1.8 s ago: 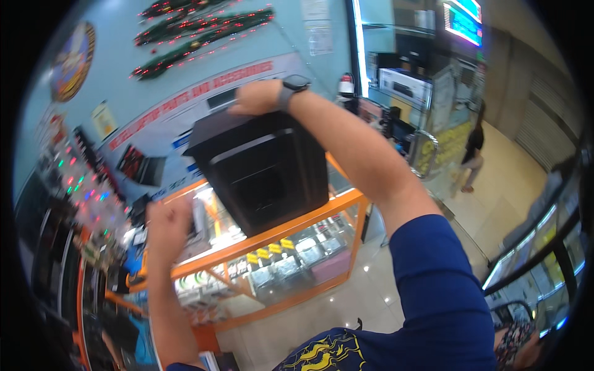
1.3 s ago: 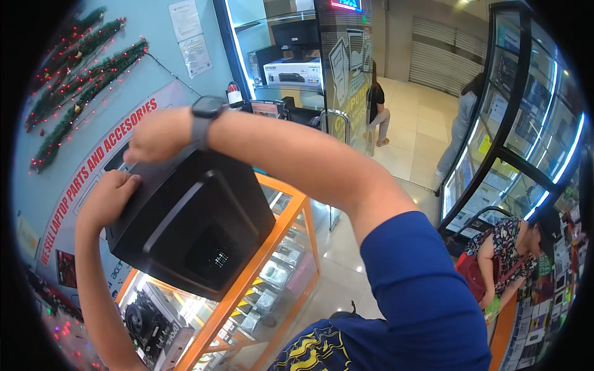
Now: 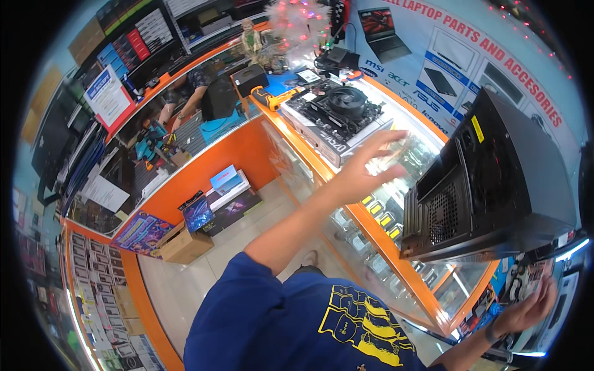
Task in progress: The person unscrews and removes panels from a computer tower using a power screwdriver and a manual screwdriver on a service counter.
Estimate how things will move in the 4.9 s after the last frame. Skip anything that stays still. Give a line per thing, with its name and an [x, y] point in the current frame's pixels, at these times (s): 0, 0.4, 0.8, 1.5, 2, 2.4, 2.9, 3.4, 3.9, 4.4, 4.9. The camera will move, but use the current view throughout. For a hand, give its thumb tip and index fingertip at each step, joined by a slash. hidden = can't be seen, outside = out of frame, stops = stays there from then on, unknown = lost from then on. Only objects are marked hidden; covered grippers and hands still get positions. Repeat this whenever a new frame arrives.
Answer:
left hand: [402, 167]/[403, 132] [258, 119]/[277, 118] [223, 99]/[240, 100] [287, 249]/[287, 253] [281, 249]/[285, 252] [272, 238]/[275, 239] [263, 227]/[267, 224] [264, 232]/[266, 231] [263, 232]/[267, 231] [269, 233]/[273, 232] [265, 231]/[272, 234]
right hand: [539, 293]/[553, 283] outside/[460, 357] outside [296, 317]/[295, 318] [246, 338]/[250, 334] [256, 328]/[255, 321] [278, 330]/[267, 320] [301, 320]/[297, 312] [285, 343]/[281, 335] [226, 326]/[221, 321] [227, 327]/[221, 326]

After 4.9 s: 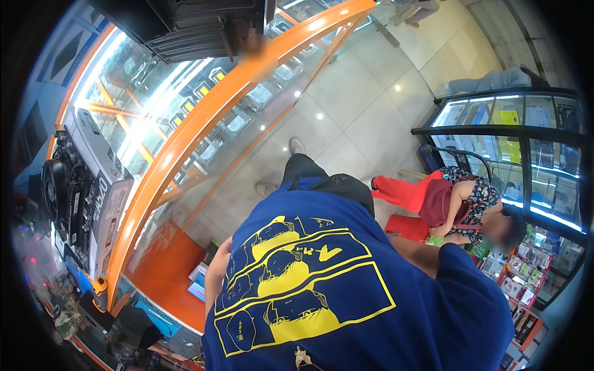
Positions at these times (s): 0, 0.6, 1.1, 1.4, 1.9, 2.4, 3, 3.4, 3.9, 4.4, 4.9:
orange power screwdriver: [99, 291] [99, 291] [99, 291] [99, 291] [94, 265] [85, 278] [188, 285] [247, 235] [261, 204] [254, 197] [244, 211]
left hand: [245, 247]/[245, 236] [247, 240]/[248, 231] [239, 215]/[238, 206] [170, 244]/[170, 235] [109, 276]/[97, 267] [100, 284]/[89, 284] [216, 317]/[189, 284] [256, 271]/[245, 239] [279, 233]/[258, 211] [274, 222]/[248, 210] [249, 248]/[240, 236]
right hand: [372, 255]/[371, 260] [348, 193]/[352, 193] [342, 166]/[345, 162] [298, 135]/[291, 136] [302, 172]/[277, 177] [223, 292]/[208, 286] [220, 118]/[191, 108] [264, 78]/[239, 98] [253, 58]/[236, 77] outside outside

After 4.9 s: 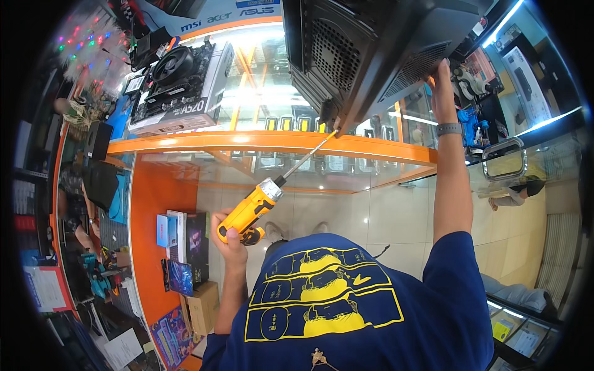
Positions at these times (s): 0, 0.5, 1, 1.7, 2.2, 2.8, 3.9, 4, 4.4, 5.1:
black computer tower: [367, 54] [367, 47] [370, 47] [355, 10] stops
orange power screwdriver: [250, 211] [234, 184] [234, 190] [234, 186] [232, 182] [181, 186] [156, 136] [154, 136] [145, 136] [142, 136]
left hand: [229, 229]/[231, 221] [217, 198]/[228, 189] [218, 206]/[229, 193] [216, 201]/[226, 189] [214, 196]/[226, 183] [148, 209]/[176, 180] [106, 181]/[135, 128] [100, 180]/[138, 132] [104, 204]/[125, 137] [96, 200]/[125, 137]
right hand: [444, 62]/[429, 56] [439, 55]/[426, 52] [439, 58]/[429, 56] [338, 130]/[335, 117] [338, 127]/[335, 117] [342, 125]/[334, 116] unknown

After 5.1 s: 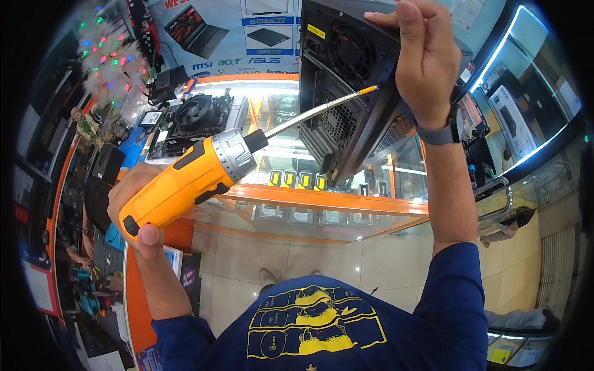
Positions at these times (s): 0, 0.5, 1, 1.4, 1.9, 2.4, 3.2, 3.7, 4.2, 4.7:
black vented side panel: [390, 134] [390, 134] [390, 134] hidden hidden hidden hidden hidden hidden [402, 105]
orange power screwdriver: [186, 184] [185, 184] [192, 182] [165, 203] [122, 224] [136, 165] [150, 147] [158, 146] [142, 155] [142, 155]
left hand: [148, 234]/[164, 179] [146, 241]/[160, 180] [149, 231]/[167, 174] [134, 232]/[161, 201] [106, 239]/[122, 228] [139, 176]/[126, 174] [151, 162]/[139, 154] [160, 164]/[149, 155] [135, 157]/[128, 134] [372, 153]/[316, 85]
right hand: [408, 5]/[402, 12] [463, 64]/[462, 46] [401, 107]/[388, 87] [419, 106]/[393, 80] [388, 132]/[367, 119] [246, 186]/[232, 175] [285, 142]/[288, 141] [279, 142]/[280, 135] [379, 130]/[452, 134] [405, 129]/[445, 110]

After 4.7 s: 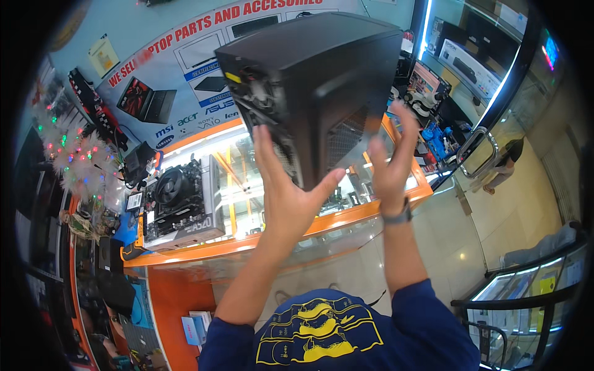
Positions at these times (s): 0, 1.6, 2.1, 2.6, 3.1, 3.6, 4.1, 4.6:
black vented side panel: [345, 125] outside outside outside outside outside outside outside
left hand: [340, 175]/[265, 130] outside outside outside outside outside outside outside

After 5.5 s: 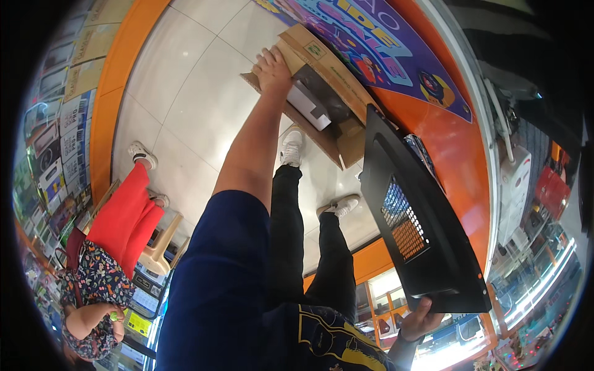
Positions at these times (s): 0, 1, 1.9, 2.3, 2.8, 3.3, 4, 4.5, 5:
black vented side panel: [418, 218] [331, 97] hidden hidden hidden hidden hidden hidden hidden
brown cardboard box: [317, 97] [342, 84] [342, 84] hidden hidden hidden hidden hidden hidden
left hand: [289, 71]/[273, 46] [246, 162]/[251, 158] [405, 359]/[415, 354] [428, 368]/[437, 368] outside outside outside outside outside
right hand: [428, 295]/[425, 288] [354, 146]/[358, 133] [323, 339]/[331, 335] [338, 351]/[344, 348] outside outside outside outside outside

